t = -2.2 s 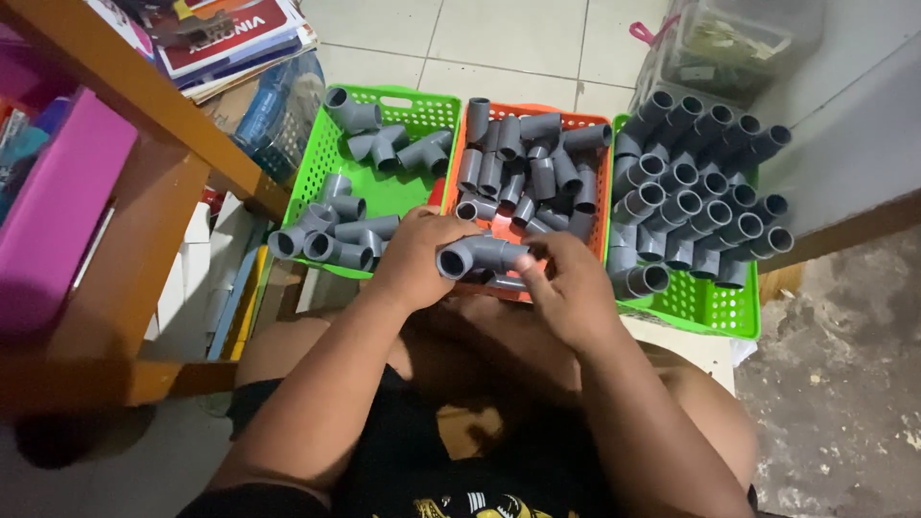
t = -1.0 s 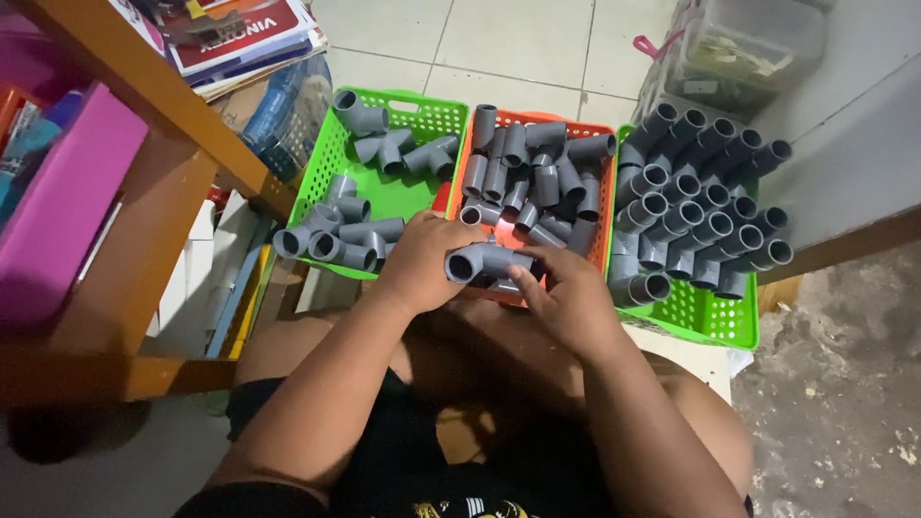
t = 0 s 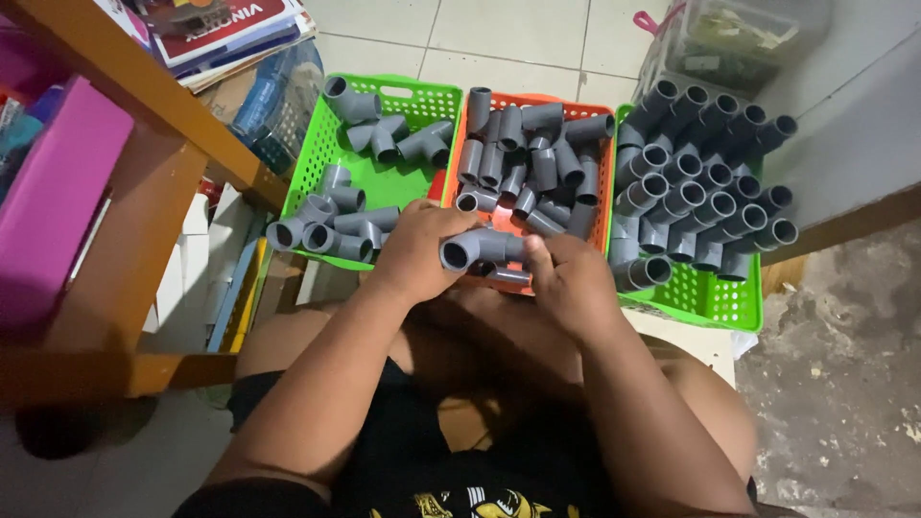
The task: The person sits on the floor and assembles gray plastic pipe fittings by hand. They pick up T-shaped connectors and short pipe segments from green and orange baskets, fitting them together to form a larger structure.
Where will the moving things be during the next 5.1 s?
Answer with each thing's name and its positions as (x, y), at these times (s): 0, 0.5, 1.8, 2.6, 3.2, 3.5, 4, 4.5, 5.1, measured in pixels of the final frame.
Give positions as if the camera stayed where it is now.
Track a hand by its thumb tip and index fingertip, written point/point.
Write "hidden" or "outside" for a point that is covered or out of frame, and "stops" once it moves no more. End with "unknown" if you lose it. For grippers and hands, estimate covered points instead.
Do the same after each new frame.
right hand: (534, 242)/(533, 258) (517, 261)/(537, 270) (518, 250)/(526, 235) (529, 249)/(530, 258) (513, 268)/(523, 223) (524, 250)/(527, 256) (513, 256)/(529, 231) (512, 260)/(524, 255) (508, 268)/(521, 232)

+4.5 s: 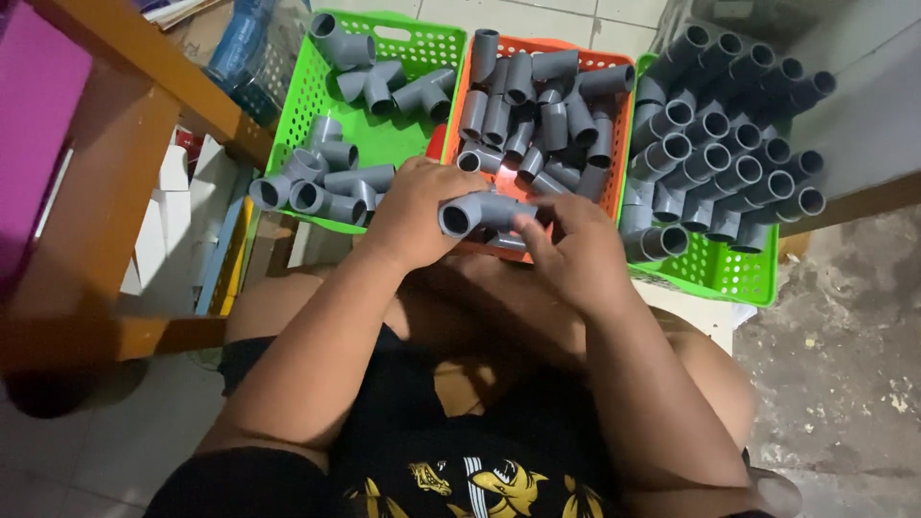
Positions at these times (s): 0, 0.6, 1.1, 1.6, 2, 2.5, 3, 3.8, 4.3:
gray T-shaped pipe connector: (478, 211) (481, 211) (477, 216) (477, 210) (478, 212) (480, 212) (476, 214) (478, 212) (438, 163)
short gray pipe segment: (524, 216) (525, 214) (523, 221) (525, 211) (525, 215) (525, 215) (524, 220) (533, 216) (482, 137)
left hand: (465, 221)/(489, 190) (463, 224)/(484, 192) (465, 221)/(481, 191) (458, 224)/(483, 187) (459, 222)/(483, 187) (464, 228)/(481, 187) (457, 227)/(482, 189) (467, 232)/(480, 193) (484, 183)/(449, 140)
right hand: (518, 220)/(530, 215) (513, 229)/(529, 189) (533, 206)/(539, 229) (515, 227)/(531, 187) (515, 229)/(526, 178) (532, 210)/(526, 191) (520, 226)/(530, 179) (571, 188)/(533, 181) (530, 169)/(545, 152)

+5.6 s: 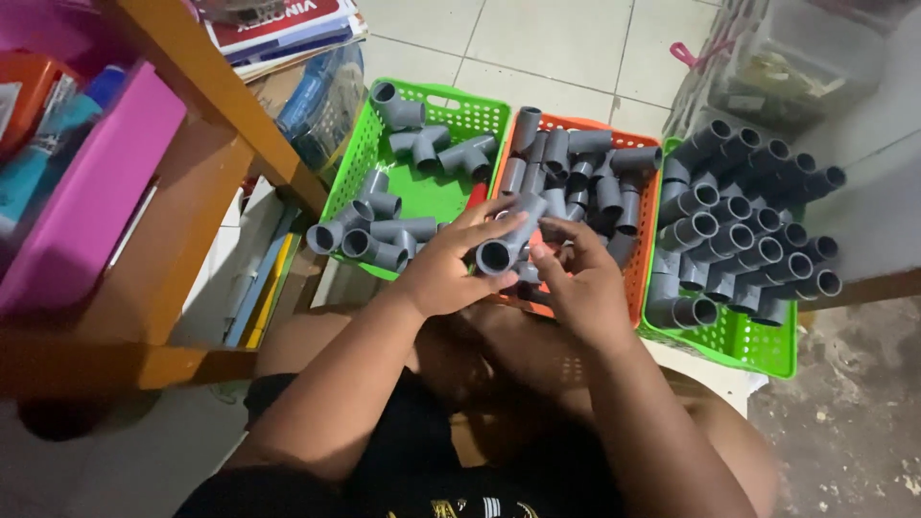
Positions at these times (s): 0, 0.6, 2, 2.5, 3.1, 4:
gray T-shaped pipe connector: (505, 246) (494, 241) (514, 227) (516, 234) stops
short gray pipe segment: (530, 209) (486, 201) (467, 225) (469, 233) stops
short gray pipe segment: (548, 253) (533, 260) (569, 244) (568, 248) stops
left hand: (527, 287)/(530, 216) (519, 282)/(483, 177) (515, 254)/(488, 209) (517, 262)/(490, 220) (516, 261)/(489, 221) (510, 265)/(482, 224)
right hand: (543, 246)/(550, 223) (527, 260)/(521, 240) (573, 246)/(569, 230) (589, 243)/(576, 230) (569, 244)/(568, 218) (565, 262)/(582, 217)

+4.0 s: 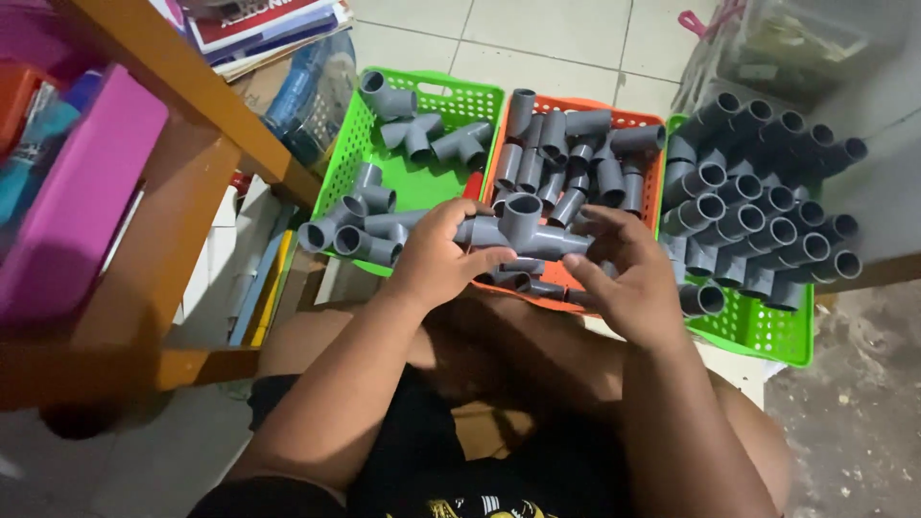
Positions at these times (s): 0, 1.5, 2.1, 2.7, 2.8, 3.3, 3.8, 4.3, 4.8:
left hand: (516, 260)/(486, 218) (516, 257)/(487, 216) (523, 268)/(496, 221) (484, 206)/(487, 230) (470, 201)/(482, 230) (461, 205)/(481, 225) stops
right hand: (574, 255)/(591, 207) (575, 255)/(589, 215) (546, 274)/(553, 231) (560, 265)/(567, 211) (574, 267)/(576, 228) (556, 274)/(574, 222) (581, 241)/(570, 224) (569, 249)/(572, 216) (567, 250)/(557, 230)

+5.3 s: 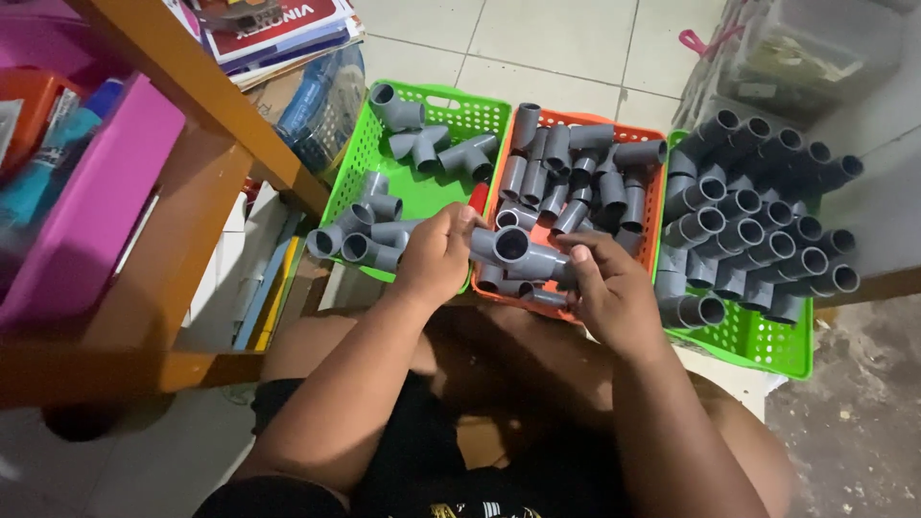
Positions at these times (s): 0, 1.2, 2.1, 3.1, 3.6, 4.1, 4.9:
left hand: (461, 207)/(481, 232) (458, 212)/(478, 227) (458, 210)/(476, 227) (499, 233)/(484, 230) (493, 225)/(480, 237) (485, 216)/(477, 237) (486, 216)/(475, 236)
right hand: (578, 245)/(556, 238) (579, 249)/(556, 240) (551, 277)/(558, 240) (563, 281)/(568, 237) (588, 244)/(563, 240) (574, 264)/(584, 225) (579, 252)/(575, 227)

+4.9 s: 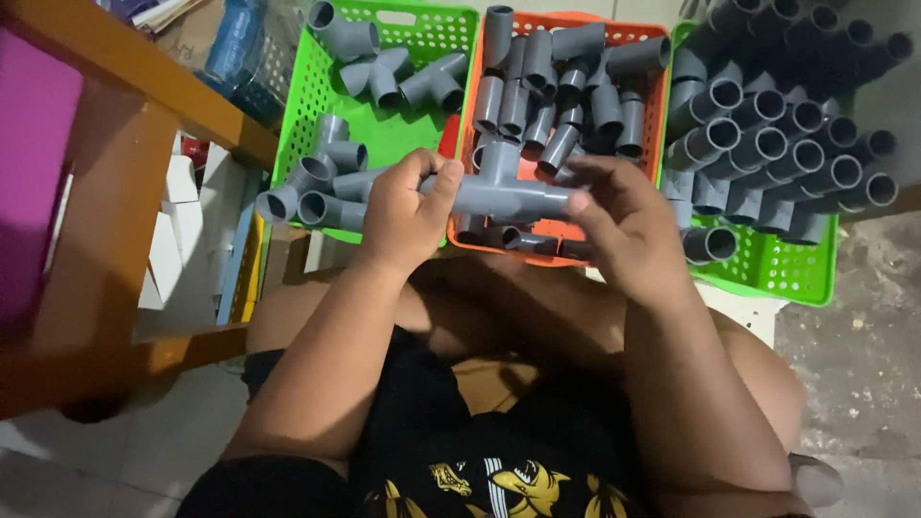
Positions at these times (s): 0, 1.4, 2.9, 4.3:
left hand: (459, 162)/(451, 185) (453, 158)/(445, 184) (500, 221)/(462, 177) (503, 226)/(460, 177)
right hand: (572, 194)/(568, 162) (582, 183)/(558, 174) (569, 180)/(559, 233) (591, 177)/(572, 232)

